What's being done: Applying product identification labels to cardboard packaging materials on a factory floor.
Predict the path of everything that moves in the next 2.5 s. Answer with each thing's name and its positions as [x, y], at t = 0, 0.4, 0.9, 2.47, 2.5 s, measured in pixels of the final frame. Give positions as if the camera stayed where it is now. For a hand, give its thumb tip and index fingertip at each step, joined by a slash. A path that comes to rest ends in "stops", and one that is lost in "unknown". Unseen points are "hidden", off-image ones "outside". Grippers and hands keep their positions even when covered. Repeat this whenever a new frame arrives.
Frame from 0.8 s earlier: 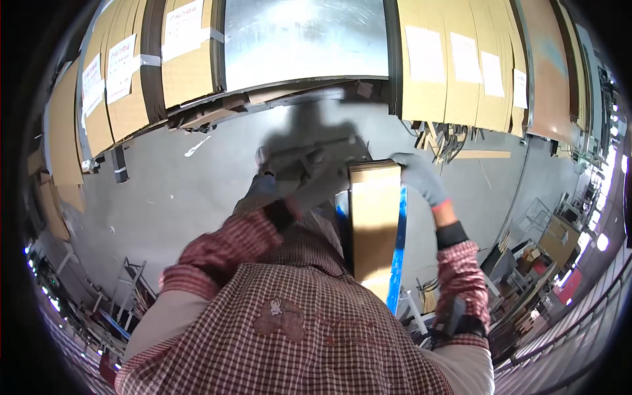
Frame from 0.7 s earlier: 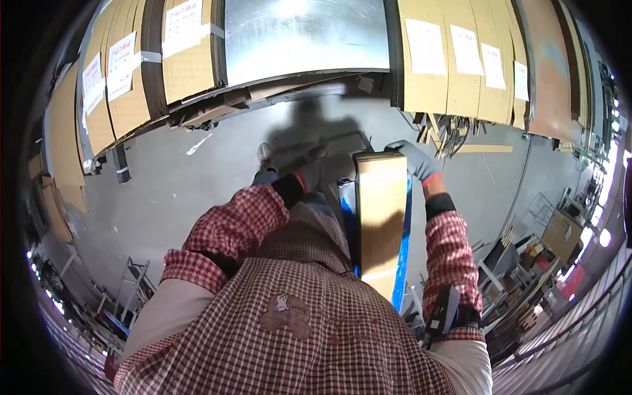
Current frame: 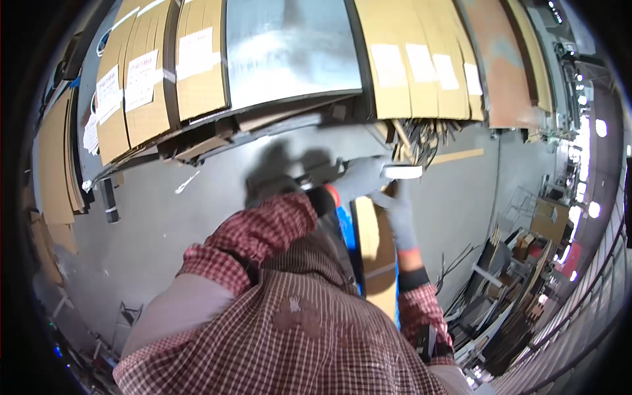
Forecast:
long bundle of brown cardboard strips: [376, 255] [379, 238] [375, 238] [194, 5] [194, 5]
left hand: [386, 174]/[387, 166] [385, 186]/[386, 157] [360, 175]/[355, 163] [274, 106]/[265, 88] [272, 98]/[261, 80]
right hand: [378, 191]/[393, 166] [398, 172]/[397, 170] [383, 164]/[389, 163] [381, 122]/[382, 119] [396, 140]/[398, 140]

